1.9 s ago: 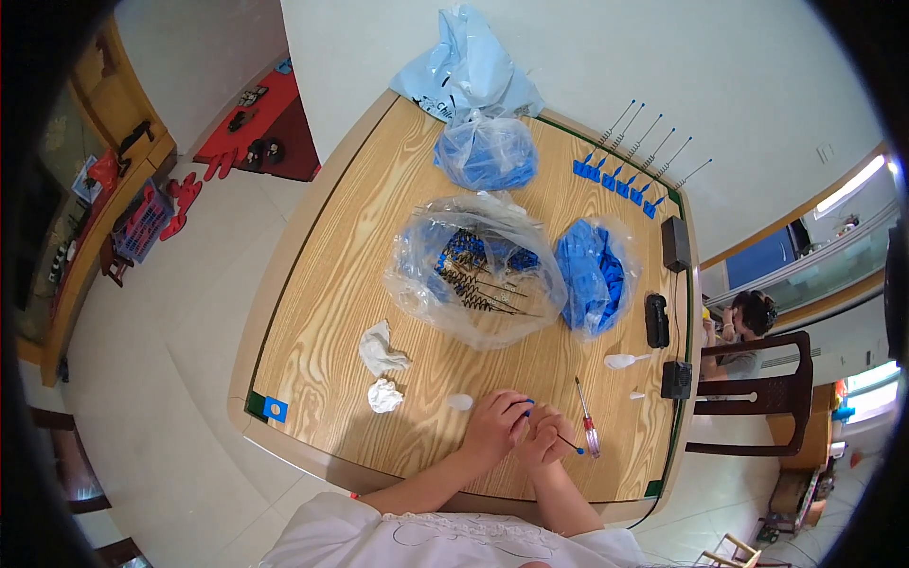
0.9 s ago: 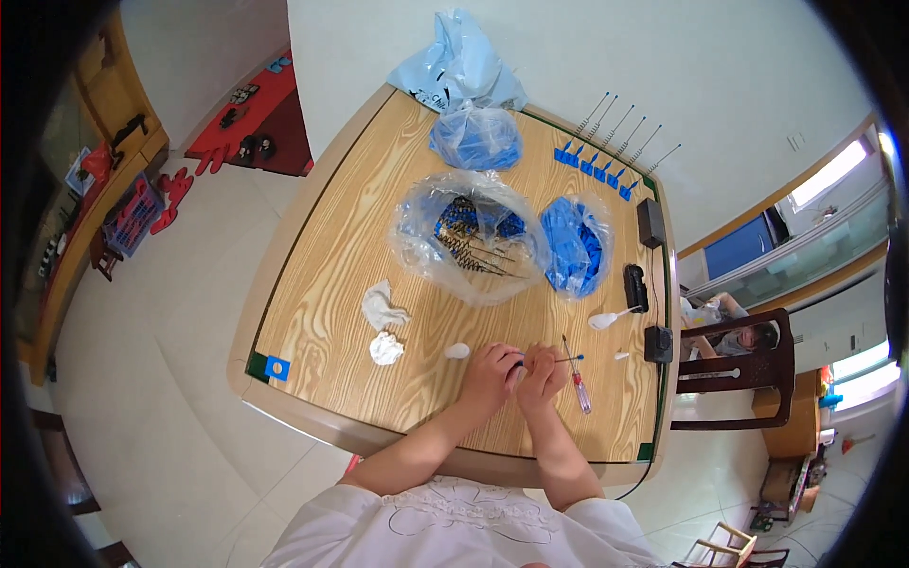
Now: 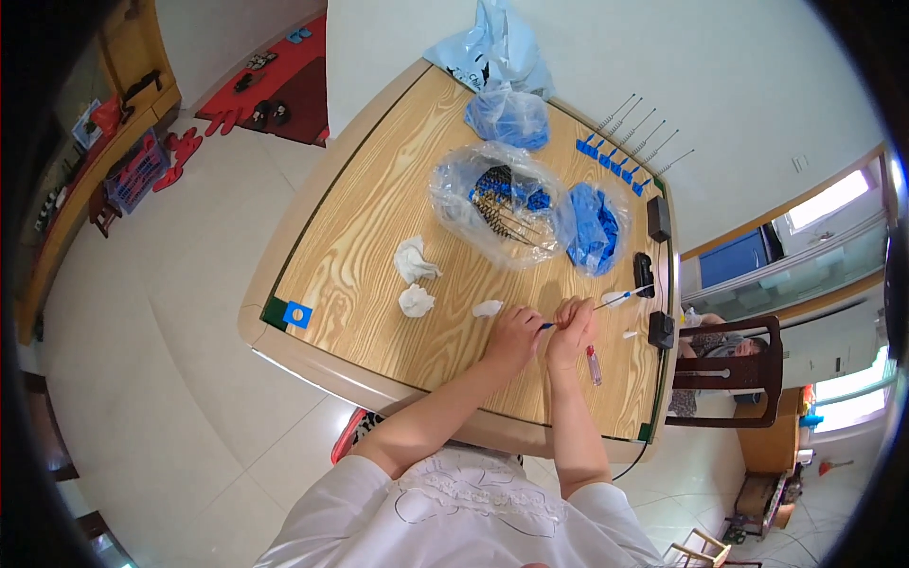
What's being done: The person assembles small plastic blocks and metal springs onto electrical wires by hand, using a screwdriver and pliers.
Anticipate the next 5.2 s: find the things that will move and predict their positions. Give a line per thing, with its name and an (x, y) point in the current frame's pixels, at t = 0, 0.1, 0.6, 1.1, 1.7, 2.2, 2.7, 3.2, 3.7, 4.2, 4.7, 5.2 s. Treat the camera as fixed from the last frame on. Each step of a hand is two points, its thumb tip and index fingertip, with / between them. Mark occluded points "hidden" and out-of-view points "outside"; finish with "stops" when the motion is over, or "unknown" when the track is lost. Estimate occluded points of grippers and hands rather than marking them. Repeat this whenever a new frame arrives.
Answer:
spring antenna with blue base and tip: (579, 314) (581, 314) (582, 317) (572, 302) (590, 283) (572, 264) (575, 270) (571, 270) (560, 266) (557, 261) (568, 277) (576, 284)
left hand: (540, 332)/(544, 324) (541, 332)/(544, 324) (541, 333)/(543, 325) (541, 327)/(543, 319) (553, 346)/(553, 354) (544, 345)/(549, 340) (539, 347)/(540, 344) (538, 335)/(544, 344) (533, 329)/(539, 331) (534, 326)/(539, 327) (534, 332)/(539, 334) (535, 340)/(539, 341)
right hand: (590, 301)/(573, 320) (592, 302)/(573, 320) (587, 299)/(575, 320) (588, 300)/(576, 300) (591, 299)/(581, 285) (583, 278)/(565, 265) (559, 303)/(549, 296) (574, 301)/(551, 302) (584, 311)/(569, 297) (553, 312)/(543, 301) (579, 296)/(571, 278) (580, 297)/(572, 277)

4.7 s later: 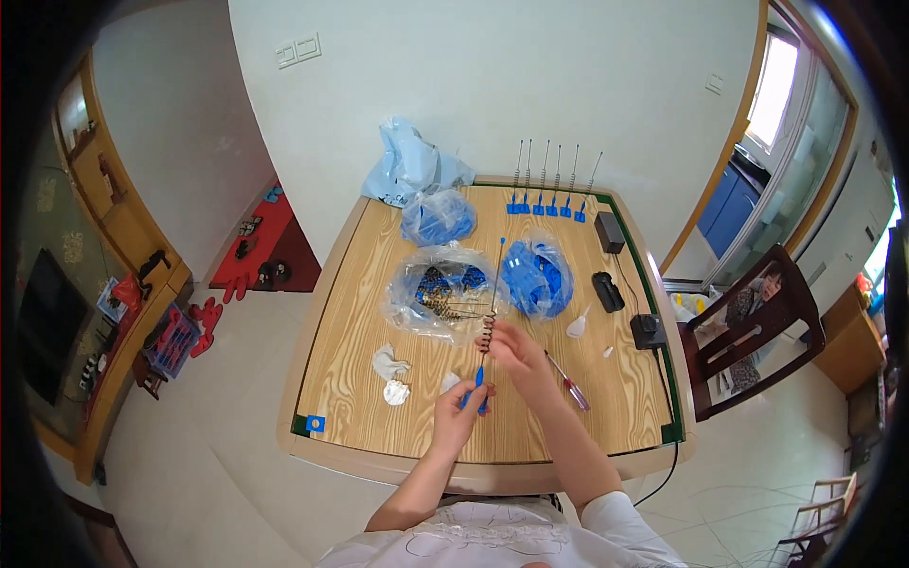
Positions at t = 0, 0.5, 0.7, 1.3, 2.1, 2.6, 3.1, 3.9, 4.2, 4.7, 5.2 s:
spring antenna with blue base and tip: (487, 334) (498, 336) (496, 339) (499, 337) (523, 357) (517, 372) (497, 343) (495, 342) (502, 350) (522, 372) (524, 373)
left hand: (481, 386)/(490, 387) (487, 393)/(495, 392) (489, 395)/(497, 395) (489, 395)/(498, 392) (510, 387)/(508, 378) (510, 389)/(508, 380) (504, 385)/(504, 384) (500, 384)/(502, 384) (504, 388)/(504, 387) (510, 394)/(510, 386) (511, 394)/(511, 385)
right hand: (493, 345)/(485, 333) (496, 345)/(488, 332) (495, 350)/(488, 337) (498, 345)/(490, 338) (515, 335)/(510, 358) (531, 356)/(524, 350) (523, 375)/(520, 377) (522, 376)/(517, 378) (521, 369)/(519, 360) (514, 351)/(515, 374) (517, 351)/(516, 374)

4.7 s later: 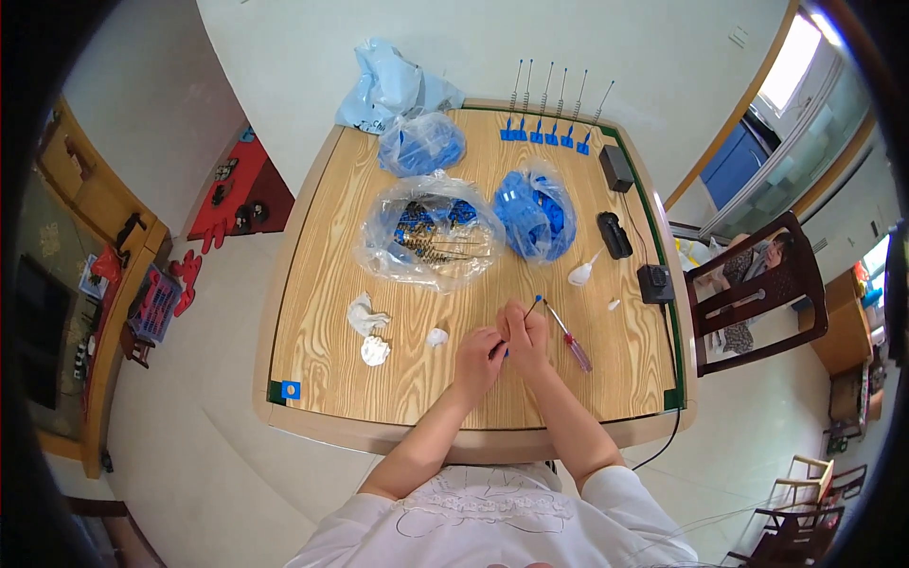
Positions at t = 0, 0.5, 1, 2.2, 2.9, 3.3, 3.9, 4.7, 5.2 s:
spring antenna with blue base and tip: (517, 325) (520, 326) (501, 299) (490, 306) (489, 306) (487, 303) (461, 280) (458, 263) (479, 251)
left hand: (503, 348)/(502, 339) (504, 348)/(504, 338) (497, 340)/(500, 337) (496, 345)/(495, 345) (495, 345)/(493, 345) (493, 342)/(493, 341) (477, 334)/(485, 347) (471, 323)/(481, 337) (473, 321)/(488, 316)
right hand: (509, 304)/(510, 330) (513, 304)/(511, 330) (554, 310)/(540, 303) (531, 321)/(531, 303) (527, 322)/(532, 312) (528, 323)/(520, 334) (522, 318)/(514, 324) (472, 294)/(465, 286) (480, 284)/(479, 290)

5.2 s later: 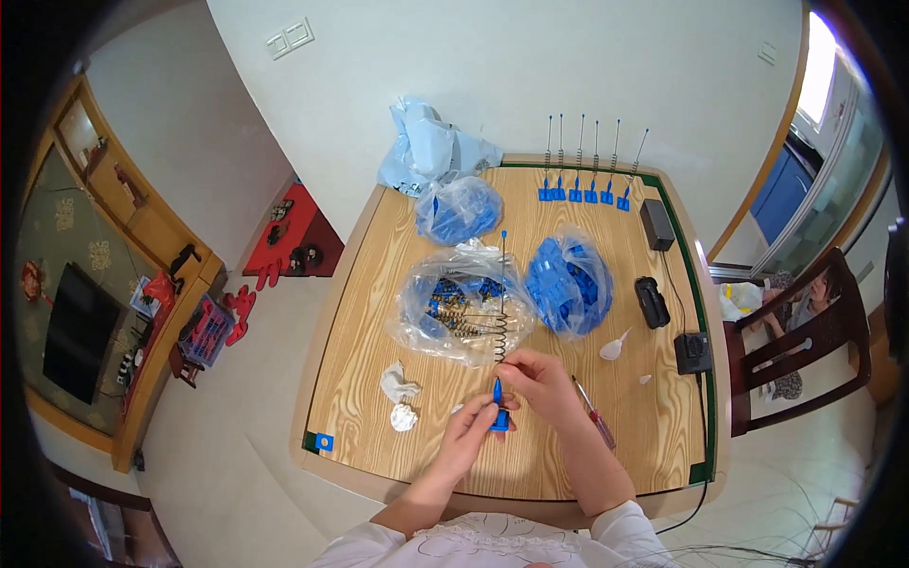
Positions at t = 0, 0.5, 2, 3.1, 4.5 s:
spring antenna with blue base and tip: (501, 337) (487, 327) (536, 337) (495, 325) (514, 332)
left hand: (491, 405)/(508, 400) (486, 395)/(503, 390) (500, 407)/(500, 385) (499, 410)/(490, 386) (509, 416)/(504, 393)
right hand: (500, 370)/(499, 375) (524, 353)/(518, 363) (533, 345)/(530, 340) (533, 342)/(520, 321) (529, 350)/(524, 353)

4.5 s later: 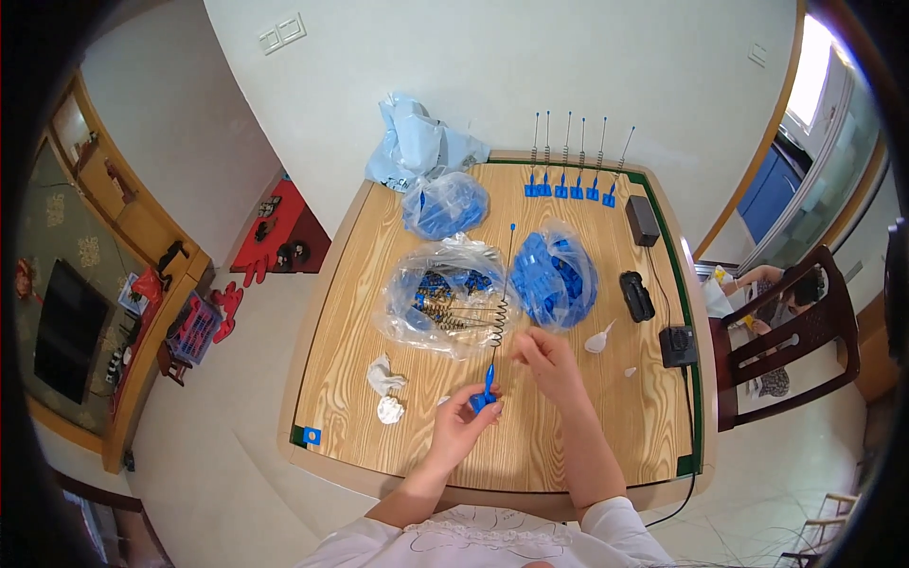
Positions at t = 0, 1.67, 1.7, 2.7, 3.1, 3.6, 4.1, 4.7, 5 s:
spring antenna with blue base and tip: (498, 324) (542, 266) (548, 243) (519, 152) (524, 153) (515, 158) stops
left hand: (494, 408)/(489, 385) (539, 412)/(521, 371) (544, 415)/(524, 373) (589, 464)/(595, 457) (591, 462)/(594, 454) (579, 459)/(582, 450) (371, 457)/(371, 452) (324, 446)/(304, 442) (319, 441)/(294, 431)
right hand: (513, 342)/(509, 345) (553, 260)/(550, 263) (559, 231)/(558, 235) (520, 142)/(525, 143) (523, 144)/(530, 144) (508, 171)/(519, 172) (527, 377)/(537, 381) (525, 388)/(532, 386) (516, 389)/(526, 385)

